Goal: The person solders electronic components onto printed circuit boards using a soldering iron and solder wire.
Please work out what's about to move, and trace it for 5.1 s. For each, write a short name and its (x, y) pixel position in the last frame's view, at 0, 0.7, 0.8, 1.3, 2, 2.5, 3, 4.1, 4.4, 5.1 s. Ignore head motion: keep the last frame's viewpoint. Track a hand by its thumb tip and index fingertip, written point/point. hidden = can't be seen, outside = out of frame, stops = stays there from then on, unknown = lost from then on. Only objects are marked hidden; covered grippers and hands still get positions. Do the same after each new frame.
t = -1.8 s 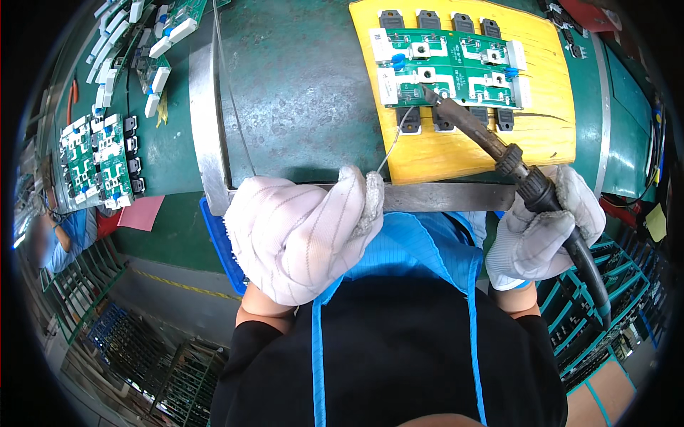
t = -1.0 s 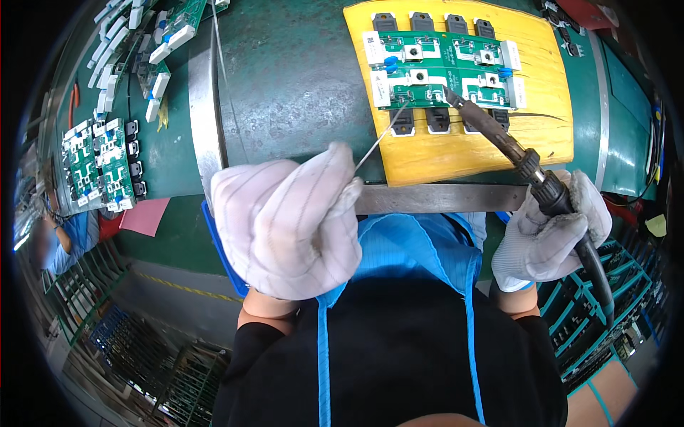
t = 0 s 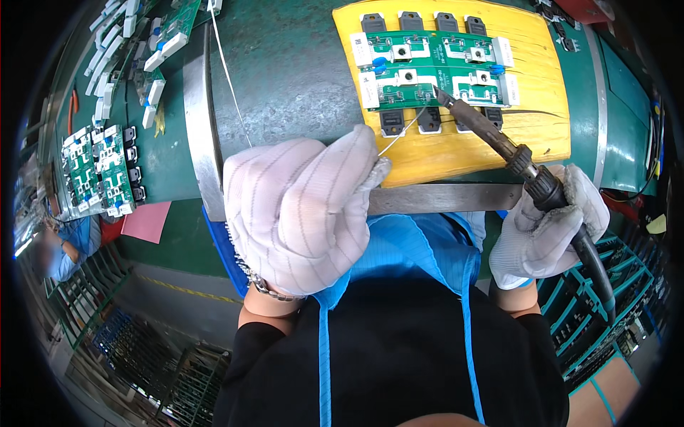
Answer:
soldering iron: (537, 179) (539, 180) (540, 180) (524, 178) (536, 176) (552, 179) (546, 174) (548, 176) (558, 183) (560, 187)
solder wire: (382, 154) (367, 149) (347, 157) (327, 158) (387, 136) (333, 156) (417, 131) (435, 119) (430, 123) (427, 116)
left hand: (363, 165)/(371, 133) (354, 153)/(348, 139) (336, 165)/(322, 145) (309, 167)/(308, 140) (357, 154)/(381, 119) (315, 155)/(320, 124) (383, 140)/(401, 113) (403, 129)/(423, 112) (395, 129)/(417, 105) (397, 118)/(414, 96)
right hand: (560, 213)/(565, 175) (557, 206)/(567, 175) (558, 211)/(567, 177) (546, 211)/(546, 166) (553, 195)/(560, 164) (581, 201)/(584, 168) (569, 192)/(570, 164) (566, 192)/(569, 171) (579, 198)/(584, 178) (577, 207)/(577, 182)

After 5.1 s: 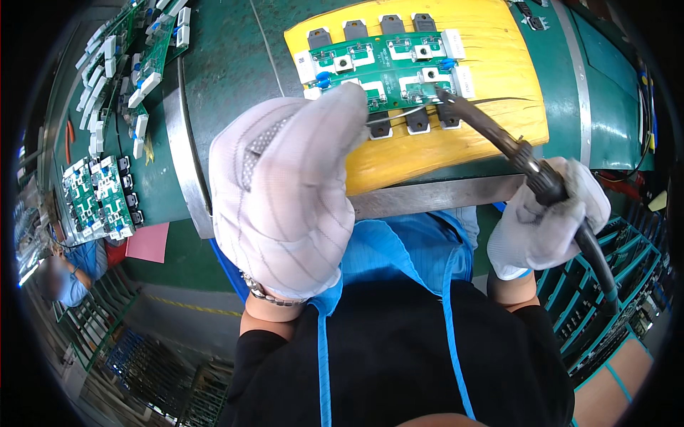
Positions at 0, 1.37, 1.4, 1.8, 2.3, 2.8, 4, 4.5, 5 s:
soldering iron: (538, 174) (534, 181) (531, 178) (531, 175) (528, 191) (524, 184) (515, 185) (503, 186) (543, 196)
solder wire: (371, 123) (405, 104) (405, 104) (405, 104) (333, 56) (339, 52) (358, 37) (376, 42) (361, 32)
left hand: (345, 129)/(352, 106) (409, 168)/(449, 153) (409, 168)/(449, 153) (411, 168)/(446, 150) (392, 120)/(417, 93) (389, 109)/(418, 81) (372, 103)/(425, 68) (390, 106)/(439, 74) (374, 96)/(433, 57)
right hand: (557, 193)/(557, 167) (542, 208)/(543, 180) (540, 206)/(540, 178) (555, 199)/(555, 175) (522, 221)/(535, 201) (516, 209)/(528, 187) (506, 216)/(525, 190) (501, 217)/(504, 181) (524, 229)/(539, 202)

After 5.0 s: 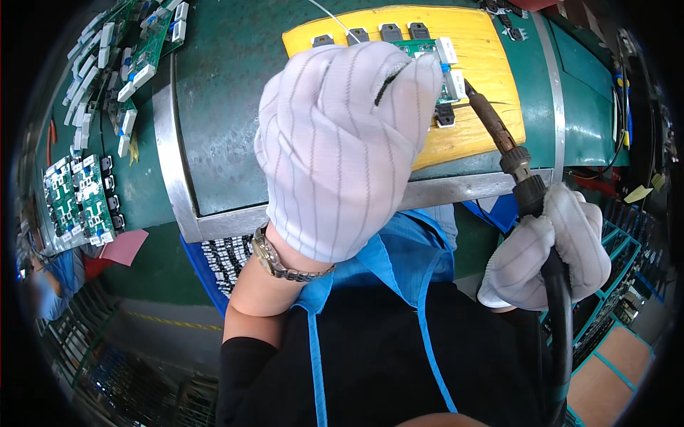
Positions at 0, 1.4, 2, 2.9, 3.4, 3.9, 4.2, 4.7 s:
soldering iron: (526, 184) (640, 161) (639, 99) (618, 75) stops
solder wire: (356, 39) (224, 35) (221, 15) stops
green circuit board with eight transistors: (415, 51) (415, 51) (415, 51) (395, 75) outside (106, 145) (60, 230) (81, 205)
left hand: (366, 100)/(424, 65) (215, 126)/(226, 67) (230, 126)/(219, 81) (345, 119)/(341, 34) (165, 81)/(254, 36) (136, 214)/(110, 171) (97, 243)/(71, 247) (98, 196)/(59, 202)
right hand: (509, 217)/(521, 194) (637, 176)/(643, 153) (630, 86)/(619, 66) (544, 106)/(534, 81) (538, 109)/(530, 85) (543, 107)/(537, 82) (541, 108)/(535, 82) (538, 110)/(530, 85)

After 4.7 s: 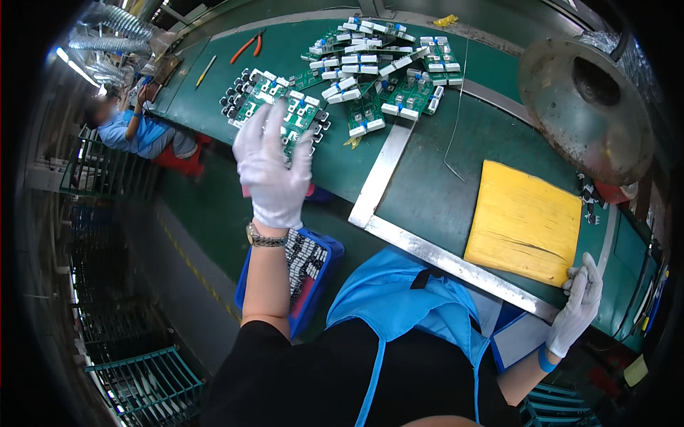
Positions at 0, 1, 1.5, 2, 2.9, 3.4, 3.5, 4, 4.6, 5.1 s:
green circuit board: hidden (362, 71) (369, 87) (483, 194) (528, 254) stops
yellow pad: (526, 224) (526, 224) (525, 227) (543, 228) (516, 131) stops
black transistor: hidden hidden hidden hidden (595, 219) (581, 236) (586, 240) (579, 245) (579, 242) (574, 242)
black transistor: hidden hidden hidden hidden hidden hidden hidden (553, 227) (540, 235) (538, 231)
left hand: (309, 134)/(284, 103) (341, 74)/(345, 59) (346, 125)/(336, 110) (436, 192)/(445, 185) (492, 290)/(523, 265) (567, 193)/(582, 179) (575, 187)/(576, 176) (547, 208)/(549, 196) (528, 221)/(539, 204) (527, 221)/(531, 208)
right hand: (583, 273)/(587, 256) (580, 277)/(585, 259) (537, 264)/(586, 241) (586, 252)/(579, 235) (592, 221)/(605, 203) (575, 247)/(582, 236) (580, 247)/(588, 237) (570, 248)/(582, 237) (575, 256)/(583, 240) (542, 247)/(553, 232)

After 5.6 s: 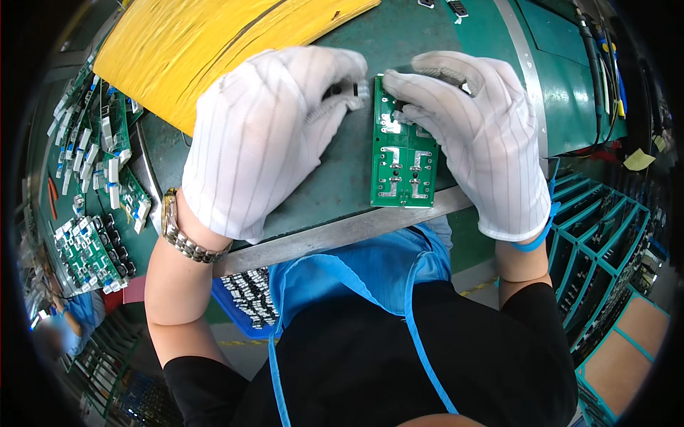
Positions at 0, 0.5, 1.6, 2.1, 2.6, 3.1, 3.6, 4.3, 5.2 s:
green circuit board: (405, 144) (405, 144) (405, 144) (402, 145) (395, 127) stops
black transistor: (453, 88) (441, 98) (441, 97) (428, 93) (420, 76) (435, 83) stops
black transistor: (348, 90) (371, 98) (352, 100) hidden hidden hidden hidden hidden (348, 81)
black transistor: (400, 107) (449, 86) (454, 74) (454, 74) (454, 74) (454, 74) (464, 66) (481, 79) (444, 107)
black transistor: hidden hidden hidden hidden hidden outside (440, 18) (425, 60) (363, 109)
left hand: (339, 108)/(350, 80) (347, 107)/(368, 82) (335, 113)/(363, 84) (392, 222)/(415, 78) (382, 198)/(405, 54) (412, 119)/(416, 5) outside (396, 67)/(380, 54) (328, 134)/(346, 111)
right hand: (428, 112)/(406, 77) (454, 106)/(449, 82) (454, 117)/(459, 96) (449, 119)/(448, 101) (451, 99)/(438, 82) (497, 81)/(505, 54) (477, 85)/(481, 68) (483, 85)/(484, 59) (454, 130)/(454, 113)

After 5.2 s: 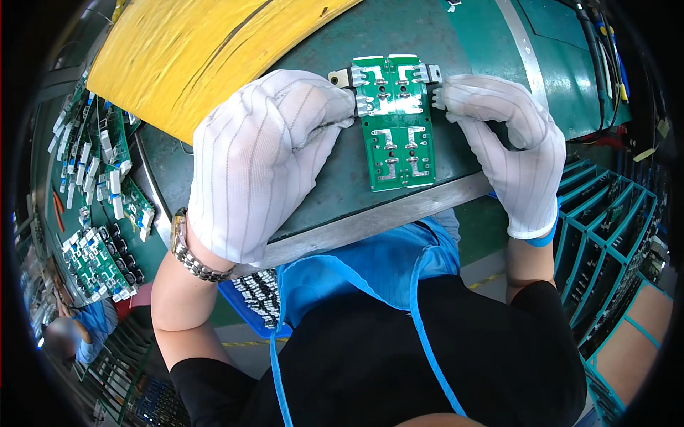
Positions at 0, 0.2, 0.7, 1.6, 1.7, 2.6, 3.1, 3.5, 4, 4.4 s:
black transistor: hidden hidden hidden hidden hidden outside (449, 4) (453, 31) hidden hidden
black transistor: hidden hidden hidden hidden hidden hidden hidden hidden outside (496, 9)
right hand: (453, 121)/(452, 103) (449, 118)/(446, 103) (451, 117)/(448, 106) (470, 115)/(446, 104) (471, 115)/(446, 104) (450, 15)/(472, 8) (467, 17)/(466, 10) outside outside (503, 7)/(513, 1)

